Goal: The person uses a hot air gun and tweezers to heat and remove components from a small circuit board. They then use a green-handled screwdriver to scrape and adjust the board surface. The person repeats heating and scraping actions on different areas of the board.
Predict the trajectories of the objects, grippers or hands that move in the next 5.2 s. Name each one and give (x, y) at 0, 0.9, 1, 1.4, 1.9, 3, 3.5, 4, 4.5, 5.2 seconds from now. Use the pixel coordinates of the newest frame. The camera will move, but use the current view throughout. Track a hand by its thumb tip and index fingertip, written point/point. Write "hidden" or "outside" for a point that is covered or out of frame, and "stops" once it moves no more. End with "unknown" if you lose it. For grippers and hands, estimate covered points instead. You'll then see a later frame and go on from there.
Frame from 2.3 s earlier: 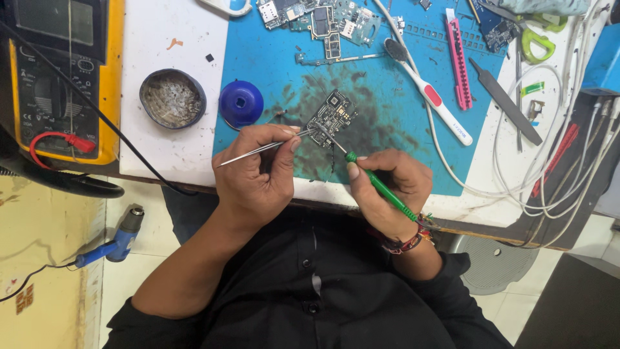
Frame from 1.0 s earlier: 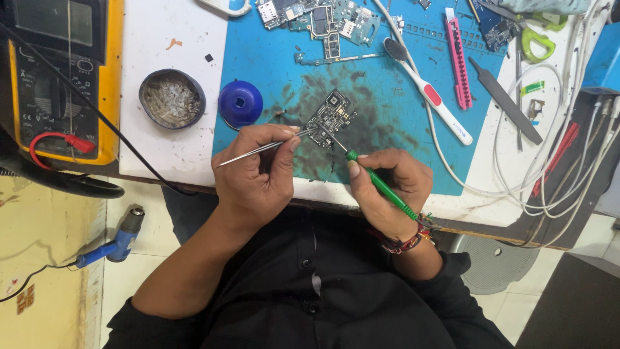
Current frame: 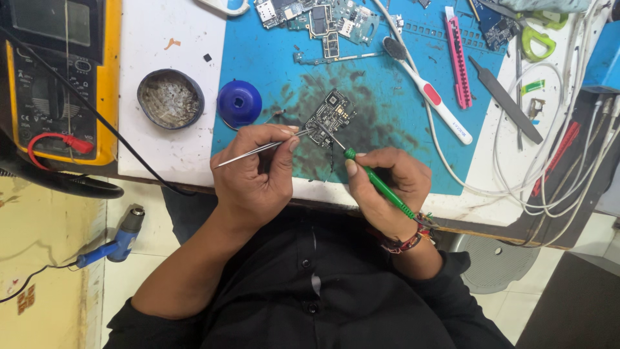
green-handled soldering iron: (372, 175) (377, 179) (379, 178) (402, 173) (456, 193) outside outside outside stops
metal tweezers: (263, 148) (261, 146) (261, 144) (266, 152) (276, 163) (260, 158) (271, 163) (274, 162) stops
left hand: (294, 138)/(282, 134) (293, 136)/(281, 133) (291, 136)/(280, 133) (295, 145)/(285, 139) (304, 165)/(296, 155) (292, 156)/(279, 145) (299, 163)/(290, 153) (302, 160)/(292, 153) stops
right hand: (352, 163)/(361, 160) (357, 163)/(367, 161) (360, 161)/(369, 158) (375, 155)/(383, 148) (403, 147)/(412, 143) outside outside outside outside outside

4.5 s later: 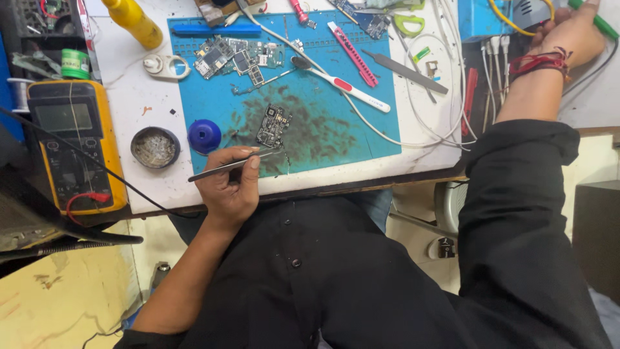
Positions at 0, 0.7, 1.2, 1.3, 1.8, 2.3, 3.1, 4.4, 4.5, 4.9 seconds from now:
green-handled soldering iron: (584, 9) (576, 10) (565, 15) (563, 16) (535, 34) (535, 34) (535, 34) hidden hidden hidden
metal tweezers: (234, 165) (235, 166) (234, 168) (231, 170) (208, 181) (206, 176) (337, 137) (324, 134) stops
small black circuit board: (274, 126) (274, 126) (274, 126) (274, 126) (268, 132) (268, 137) (262, 142) (252, 124) stops
left hand: (255, 160)/(245, 155) (255, 159)/(244, 155) (254, 160)/(243, 156) (252, 161)/(242, 156) (229, 173)/(219, 168) (225, 168)/(215, 164) (274, 165)/(230, 134) (263, 146)/(238, 124) stops
right hand: outside/(562, 14) outside/(559, 8) outside (558, 11)/(540, 15) (276, 146)/(250, 110) (276, 155)/(278, 126) (317, 131)/(318, 119) (307, 131)/(310, 123) stops

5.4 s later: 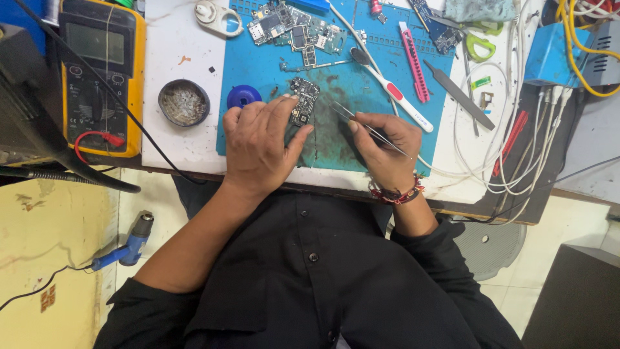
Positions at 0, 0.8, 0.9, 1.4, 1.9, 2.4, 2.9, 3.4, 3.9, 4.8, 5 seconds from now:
metal tweezers: (371, 130) (372, 130) (373, 129) (386, 133) (402, 140) (266, 140) (261, 179) (394, 145) (383, 130) stops
black and yellow hot air gun: (12, 82) (12, 82) (12, 82) (12, 82) outside (293, 152) (255, 141) (255, 145) (264, 90) (271, 83) (267, 83)
left hand: (308, 129)/(292, 98) (309, 129)/(293, 98) (309, 130)/(293, 98) (192, 158)/(150, 145) (53, 139)/(6, 131) (253, 209)/(233, 195) (217, 198)/(202, 139) (284, 127)/(265, 138) (285, 60)/(270, 80) (292, 60)/(279, 78) (287, 59)/(275, 78)
right hand: (355, 125)/(360, 116) (354, 123)/(360, 115) (354, 123)/(360, 115) (366, 121)/(373, 113) (388, 135)/(388, 121) (270, 170)/(253, 157) (252, 176)/(252, 144) (378, 138)/(380, 124) (362, 130)/(368, 115) stops

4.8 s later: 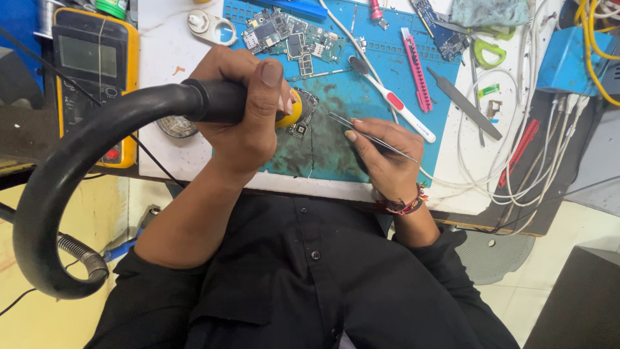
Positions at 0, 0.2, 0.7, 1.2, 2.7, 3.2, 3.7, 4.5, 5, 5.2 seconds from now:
metal tweezers: (373, 138) (373, 138) (371, 135) hidden (380, 139) (378, 139) (379, 140) (362, 135) stops
black and yellow hot air gun: (247, 103) (243, 103) (236, 98) (234, 99) (221, 106) (228, 104) (230, 104) (214, 105) (200, 111) (203, 111)
left hand: (275, 71)/(262, 88) (269, 69)/(258, 89) (264, 66)/(253, 86) (263, 65)/(254, 87) (243, 73)/(235, 89) (251, 70)/(245, 89) (251, 71)/(247, 89) (234, 70)/(230, 90) (221, 73)/(217, 91) (224, 75)/(220, 94)

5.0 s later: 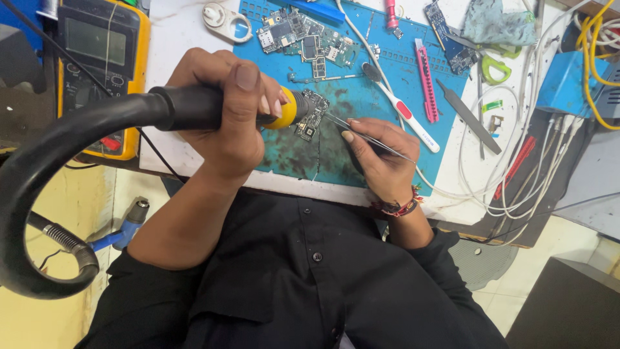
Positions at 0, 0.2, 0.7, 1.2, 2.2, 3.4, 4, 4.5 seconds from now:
black and yellow hot air gun: (228, 108) (230, 108) (248, 108) (216, 117) (225, 120) (242, 108) (250, 105) (250, 106)
left hand: (246, 69)/(239, 87) (250, 71)/(241, 90) (266, 73)/(257, 92) (225, 82)/(219, 100) (237, 85)/(230, 102) (258, 75)/(252, 95) (268, 72)/(259, 92) (269, 73)/(260, 92)

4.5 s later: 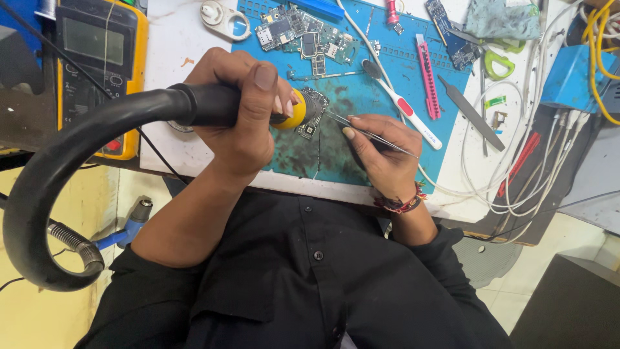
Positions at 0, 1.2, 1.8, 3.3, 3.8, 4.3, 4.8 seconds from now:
black and yellow hot air gun: (246, 107) (234, 116) (247, 108) (259, 99) (255, 102) stops
left hand: (265, 72)/(256, 92) (247, 79)/(241, 93) (270, 71)/(263, 92) (287, 63)/(276, 84) (283, 65)/(272, 84) (281, 65)/(271, 82) (280, 65)/(268, 80)

